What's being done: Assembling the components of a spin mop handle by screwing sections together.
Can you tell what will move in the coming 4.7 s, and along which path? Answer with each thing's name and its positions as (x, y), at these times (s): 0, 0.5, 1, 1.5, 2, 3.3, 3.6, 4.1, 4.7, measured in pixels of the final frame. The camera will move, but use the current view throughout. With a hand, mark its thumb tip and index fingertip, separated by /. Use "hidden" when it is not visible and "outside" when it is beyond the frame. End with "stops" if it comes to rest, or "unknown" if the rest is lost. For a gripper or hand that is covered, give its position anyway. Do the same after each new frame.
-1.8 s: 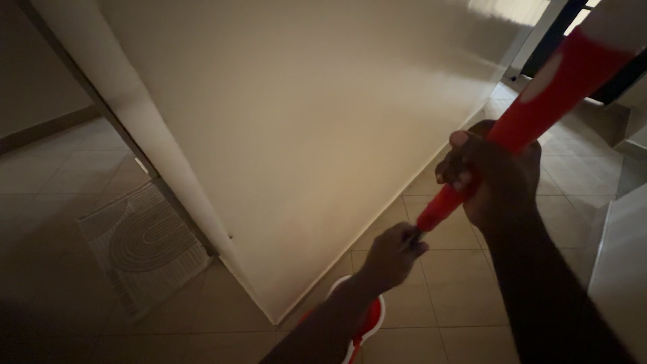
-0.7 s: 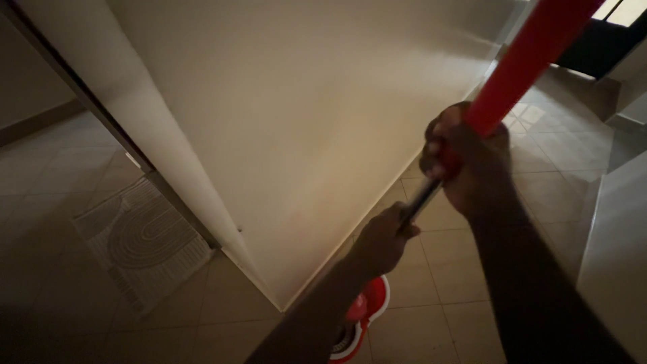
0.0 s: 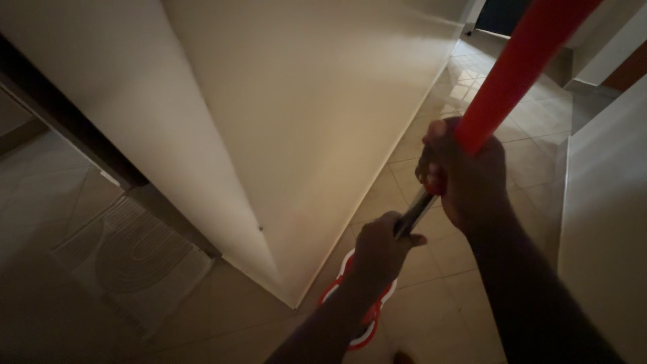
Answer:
spin mop with red and steel handle: (409, 219) (422, 234) (426, 244) (426, 251) (389, 253) (376, 273) (377, 270) (379, 269) (399, 255)
left hand: (428, 238)/(404, 228) (433, 238)/(426, 228) (430, 252)/(430, 233) (430, 268)/(424, 250) (400, 257)/(395, 251) (374, 275)/(367, 255) (371, 279)/(369, 254) (378, 291)/(376, 264) (392, 274)/(387, 261)
right hand: (433, 128)/(432, 139) (412, 204)/(415, 203) (418, 212)/(424, 226) (411, 231)/(418, 236) (380, 216)/(385, 226) (370, 251)/(376, 255) (379, 230)/(383, 235) (382, 226)/(392, 245) (416, 188)/(427, 199)

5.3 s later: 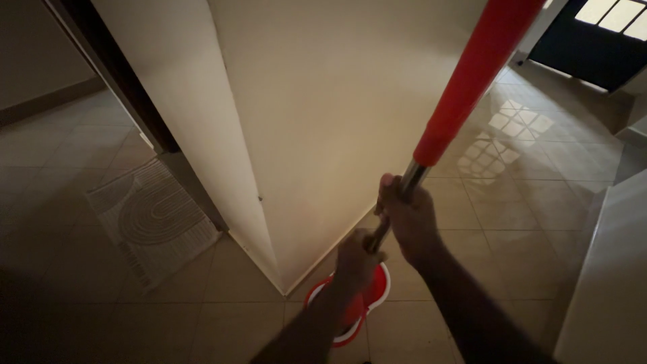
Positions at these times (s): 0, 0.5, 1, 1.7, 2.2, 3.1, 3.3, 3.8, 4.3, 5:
spin mop with red and steel handle: (380, 235) (383, 230) (391, 216) (403, 207) (398, 206) (375, 229) (364, 234) (381, 221) (447, 225) (412, 214)
left hand: (385, 256)/(374, 243) (381, 256)/(374, 254) (395, 239)/(385, 239) (401, 249)/(393, 218) (402, 237)/(399, 223) (373, 248)/(373, 240) (366, 247)/(367, 238) (391, 228)/(393, 211) (488, 238)/(475, 195) (445, 225)/(440, 213)
right hand: (385, 179)/(384, 201) (397, 159)/(394, 180) (403, 158)/(408, 146) (397, 184)/(395, 186) (389, 185)/(387, 192) (356, 211)/(359, 224) (350, 215)/(358, 230) (361, 203)/(369, 205) (480, 147)/(480, 133) (425, 123)/(431, 138)

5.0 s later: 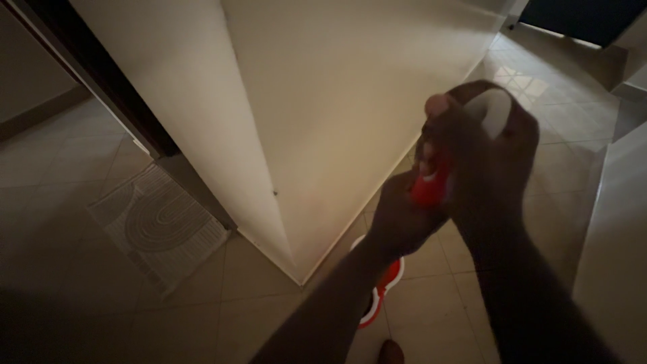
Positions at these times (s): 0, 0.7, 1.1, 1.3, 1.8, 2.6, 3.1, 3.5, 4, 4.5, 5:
spin mop with red and steel handle: (425, 194) (373, 246) (391, 261) (477, 227) (491, 192) (419, 243) (431, 202) (403, 246) (418, 239) (413, 236) (380, 278)
left hand: (456, 200)/(449, 188) (402, 248)/(398, 242) (425, 263)/(416, 250) (502, 237)/(482, 218) (521, 203)/(506, 181) (441, 249)/(441, 234) (468, 203)/(458, 173) (425, 259)/(425, 243) (437, 242)/(434, 229) (445, 235)/(441, 215) (396, 279)/(396, 274)
right hand: (433, 101)/(439, 116) (379, 198)/(383, 204) (380, 228)/(386, 235) (492, 186)/(490, 188) (510, 127)/(523, 156) (421, 207)/(425, 225) (440, 135)/(444, 153) (397, 215)/(400, 232) (400, 228)/(402, 242) (409, 178)/(417, 202) (368, 269)/(374, 276)

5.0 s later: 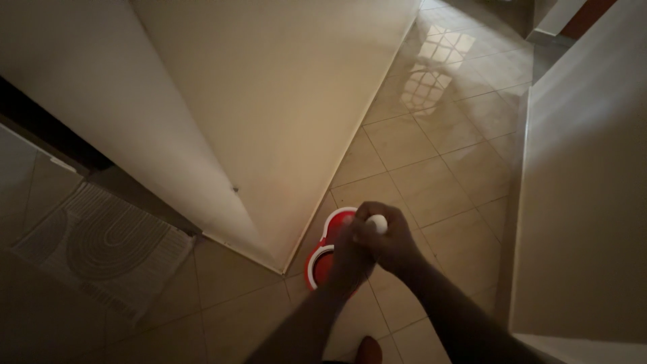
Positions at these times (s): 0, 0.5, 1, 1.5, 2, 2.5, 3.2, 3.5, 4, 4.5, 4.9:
spin mop with red and steel handle: (366, 233) (415, 147) (382, 197) (404, 204) (392, 197) (382, 244) (419, 190) (404, 196) (384, 217) (408, 184) (384, 216)
left hand: (380, 230)/(378, 227) (451, 153)/(439, 134) (398, 200)/(397, 181) (418, 204)/(414, 181) (418, 203)/(413, 187) (398, 251)/(398, 243) (456, 202)/(439, 164) (427, 210)/(417, 198) (404, 206)/(404, 197) (432, 179)/(423, 163) (401, 212)/(397, 208)
right hand: (355, 226)/(362, 231) (402, 120)/(411, 123) (369, 173)/(379, 183) (382, 176)/(395, 185) (378, 165)/(393, 174) (367, 229)/(375, 238) (414, 131)/(422, 157) (406, 152)/(407, 177) (374, 199)/(377, 211) (396, 133)/(401, 151) (377, 186)/(379, 203)

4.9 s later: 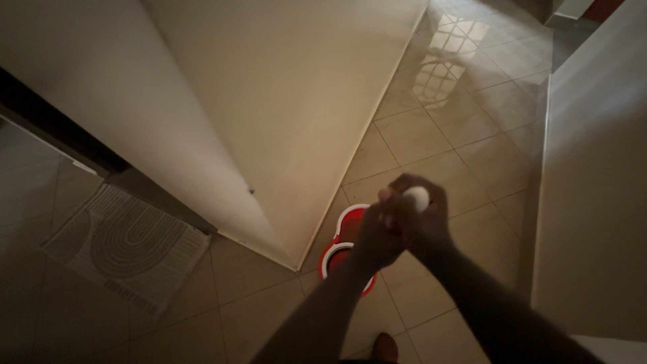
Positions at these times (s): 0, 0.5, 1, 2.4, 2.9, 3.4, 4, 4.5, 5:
spin mop with red and steel handle: (396, 218) (407, 187) (400, 215) (384, 245) (388, 221) (399, 193) (396, 234) (450, 179) (398, 220)
left hand: (412, 214)/(409, 210) (427, 192)/(415, 172) (423, 221)/(419, 200) (398, 249)/(399, 230) (405, 237)/(397, 209) (437, 197)/(431, 161) (401, 240)/(401, 237) (480, 194)/(464, 182) (422, 222)/(418, 205)
right hand: (389, 189)/(392, 206) (392, 155)/(406, 165) (384, 194)/(404, 209) (367, 236)/(383, 243) (372, 224)/(378, 223) (393, 139)/(403, 154) (383, 224)/(390, 233) (448, 123)/(455, 129) (394, 177)/(405, 187)

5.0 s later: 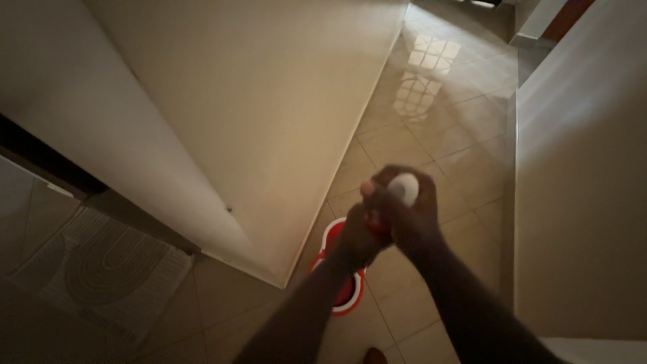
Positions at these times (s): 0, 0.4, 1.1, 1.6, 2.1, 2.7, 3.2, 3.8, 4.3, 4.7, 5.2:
spin mop with red and steel handle: (377, 224) (368, 248) (400, 181) (358, 249) (411, 165) (367, 243) (366, 250) (374, 215) (374, 203) (392, 185) (385, 197)
left hand: (401, 225)/(398, 209) (361, 235)/(378, 240) (426, 192)/(418, 180) (361, 247)/(366, 243) (433, 166)/(421, 160) (379, 241)/(382, 230) (377, 254)/(376, 243) (402, 227)/(391, 211) (400, 208)/(388, 200) (425, 190)/(408, 192) (406, 207)/(399, 203)
right hand: (369, 183)/(380, 192) (354, 232)/(362, 243) (391, 137)/(404, 144) (346, 235)/(354, 243) (374, 118)/(382, 133) (355, 228)/(360, 238) (348, 229)/(353, 241) (370, 158)/(379, 177) (368, 142)/(376, 161) (396, 110)/(411, 127) (385, 125)/(397, 134)

